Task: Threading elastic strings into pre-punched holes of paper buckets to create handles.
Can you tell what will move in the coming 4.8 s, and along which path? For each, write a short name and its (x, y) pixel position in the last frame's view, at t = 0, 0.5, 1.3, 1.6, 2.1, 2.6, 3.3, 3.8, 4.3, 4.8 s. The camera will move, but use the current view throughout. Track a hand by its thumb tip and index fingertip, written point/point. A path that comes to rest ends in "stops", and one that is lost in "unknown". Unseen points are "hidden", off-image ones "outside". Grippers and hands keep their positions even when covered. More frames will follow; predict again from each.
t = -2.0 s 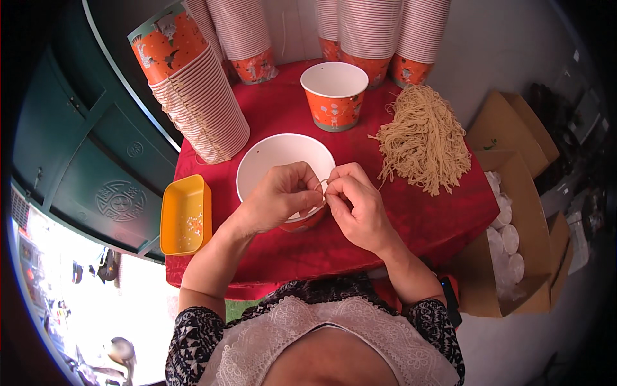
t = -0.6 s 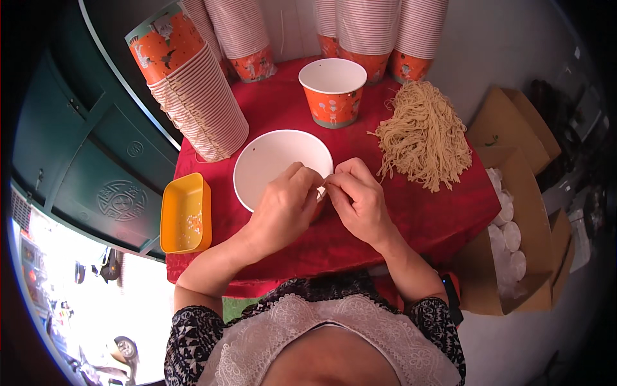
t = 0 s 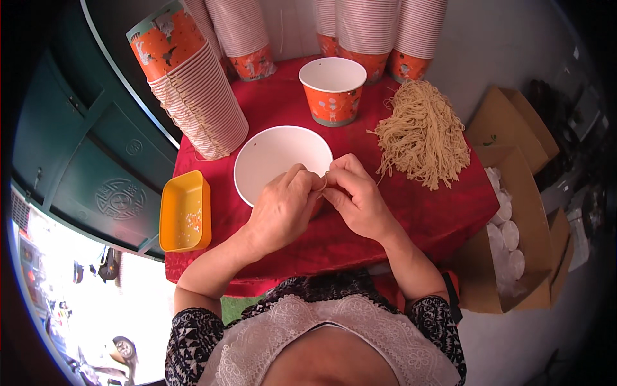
tan elastic string: (325, 180) (329, 182) (296, 195) stops
red tablecloth: (337, 192) (337, 192) (337, 192) (337, 192) (337, 192) (298, 212) (285, 225) (281, 221) (275, 223) (273, 228)
left hand: (318, 193)/(312, 186) (307, 186)/(304, 183) (302, 303)/(292, 305) (276, 284)/(281, 283) (288, 273)/(296, 276) (293, 278)/(300, 278) (301, 302)/(305, 294) (312, 295)/(319, 292) stops
right hand: (323, 193)/(324, 184) (334, 194)/(337, 192) (336, 293)/(336, 288) (349, 281)/(363, 275) (352, 283)/(352, 278) (334, 260)/(333, 248) (375, 223)/(375, 230) (346, 212)/(350, 180) (350, 211)/(350, 180) (352, 211)/(352, 181)

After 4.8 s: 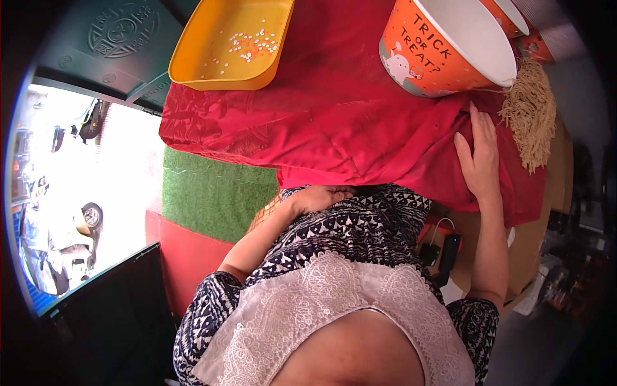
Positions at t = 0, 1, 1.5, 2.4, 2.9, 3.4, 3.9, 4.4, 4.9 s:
red tablecloth: (347, 101) (344, 103) (352, 102) (373, 105) (377, 106) (383, 110) (397, 104) (423, 107) (445, 106)
left hand: (349, 197)/(354, 194) (348, 194)/(352, 191) (348, 192)/(351, 191) (342, 189)/(345, 189) (337, 190)/(341, 188) (342, 193)/(347, 190) (348, 193)/(353, 193) (332, 209)/(337, 197) (380, 193)/(377, 183)
right hand: (458, 134)/(473, 104) (458, 131)/(473, 102) (456, 128)/(470, 100) (442, 115)/(458, 89) (434, 113)/(451, 89) (431, 115)/(448, 91) (432, 116)/(451, 92) (425, 238)/(426, 237) (462, 115)/(477, 91)

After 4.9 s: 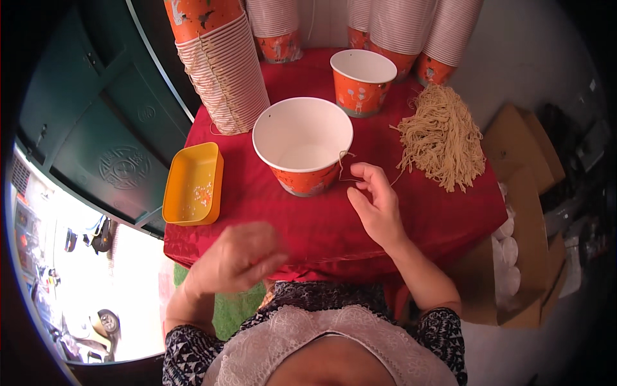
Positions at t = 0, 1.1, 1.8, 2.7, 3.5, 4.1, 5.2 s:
orange Halloween paper bucket: (303, 145) (289, 162) (291, 163) (288, 166) stops
tan elastic string: (349, 179) (367, 189) (362, 195) (356, 158) (348, 179) (347, 180) (347, 186)
left hand: (281, 262)/(276, 257) (340, 175)/(337, 165) (326, 188)/(339, 177) (333, 166)/(329, 175) (326, 184)/(321, 179) (328, 186)/(329, 179) (327, 187)/(323, 184)
right hand: (350, 192)/(354, 168) (346, 197)/(343, 179) (343, 202)/(340, 195) (341, 173)/(343, 172) (342, 175)/(348, 172) (339, 178)/(343, 173) (344, 182)/(340, 183)

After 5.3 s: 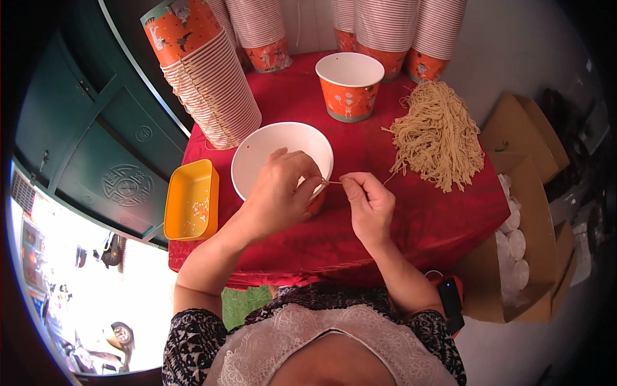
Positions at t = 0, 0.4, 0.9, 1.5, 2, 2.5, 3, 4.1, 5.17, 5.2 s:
orange Halloween paper bucket: (282, 170) (282, 171) (292, 174) (299, 180) (279, 179) (280, 181) (280, 181) (277, 183) stops
tan elastic string: (340, 182) (352, 187) (369, 177) (369, 147) (326, 187) (318, 190) (306, 197) (330, 166) (321, 164) (321, 163)
left hand: (315, 182)/(314, 180) (307, 181)/(304, 181) (279, 171)/(283, 169) (259, 203)/(265, 200) (308, 215)/(310, 199) (332, 233)/(331, 228) (303, 247)/(304, 243) (250, 227)/(261, 218) (298, 202)/(307, 191) (300, 202)/(308, 192)
right hand: (344, 180)/(343, 180) (359, 183)/(363, 187) (376, 173)/(372, 178) (426, 154)/(412, 152) (395, 190)/(384, 189) (385, 197)/(373, 199) (320, 245)/(321, 236) (336, 208)/(341, 209) (318, 205)/(323, 205) (318, 204)/(322, 204)

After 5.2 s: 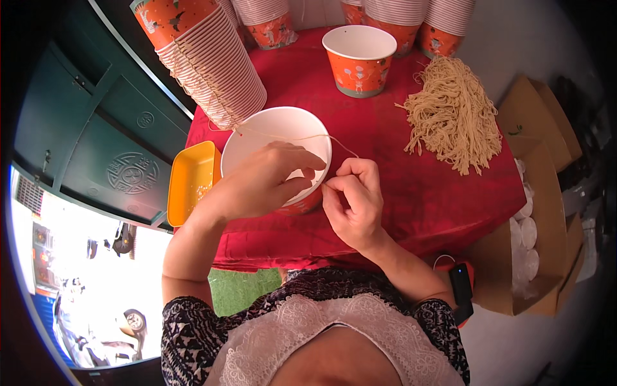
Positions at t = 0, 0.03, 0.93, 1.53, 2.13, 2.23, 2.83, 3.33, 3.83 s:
tan elastic string: (330, 138) (330, 138) (326, 139) (305, 138) (304, 154) (305, 155) (303, 158) (303, 156) (307, 164)
left hand: (304, 182)/(314, 169) (307, 182)/(316, 170) (308, 182)/(307, 191) (323, 180)/(325, 177) (322, 180)/(319, 182) (322, 181)/(319, 183) (317, 182)/(313, 178) (314, 178)/(313, 171) (313, 176)/(307, 169)
right hand: (327, 184)/(333, 184) (327, 184)/(332, 183) (330, 188)/(333, 185) (323, 178)/(316, 155) (339, 176)/(337, 166) (335, 179)/(334, 170) (333, 189)/(331, 188) (329, 172)/(322, 164) (326, 176)/(325, 169)

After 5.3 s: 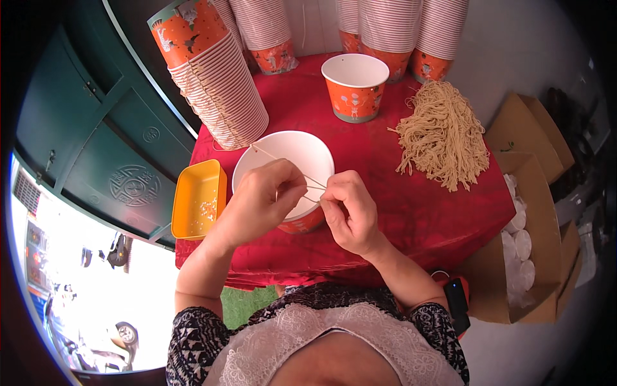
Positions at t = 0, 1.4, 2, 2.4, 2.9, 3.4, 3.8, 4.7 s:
orange Halloween paper bucket: (284, 180) (284, 183) (285, 183) (286, 182) (287, 183) (288, 184) (287, 184) (276, 164)
tan elastic string: (313, 181) (314, 182) (313, 182) (317, 182) (326, 180) (331, 182) (320, 177) (344, 200)
left hand: (300, 192)/(298, 189) (307, 203)/(307, 196) (315, 217)/(309, 206) (312, 217)/(306, 212) (304, 220)/(301, 217) (298, 219)/(297, 220) (290, 212)/(289, 187) (227, 215)/(227, 206)
right hand: (323, 198)/(325, 195) (320, 208)/(320, 206) (323, 203)/(324, 204) (325, 211)/(328, 199) (334, 208)/(341, 203) (354, 203)/(355, 205) (337, 214)/(330, 197) (307, 220)/(314, 204)

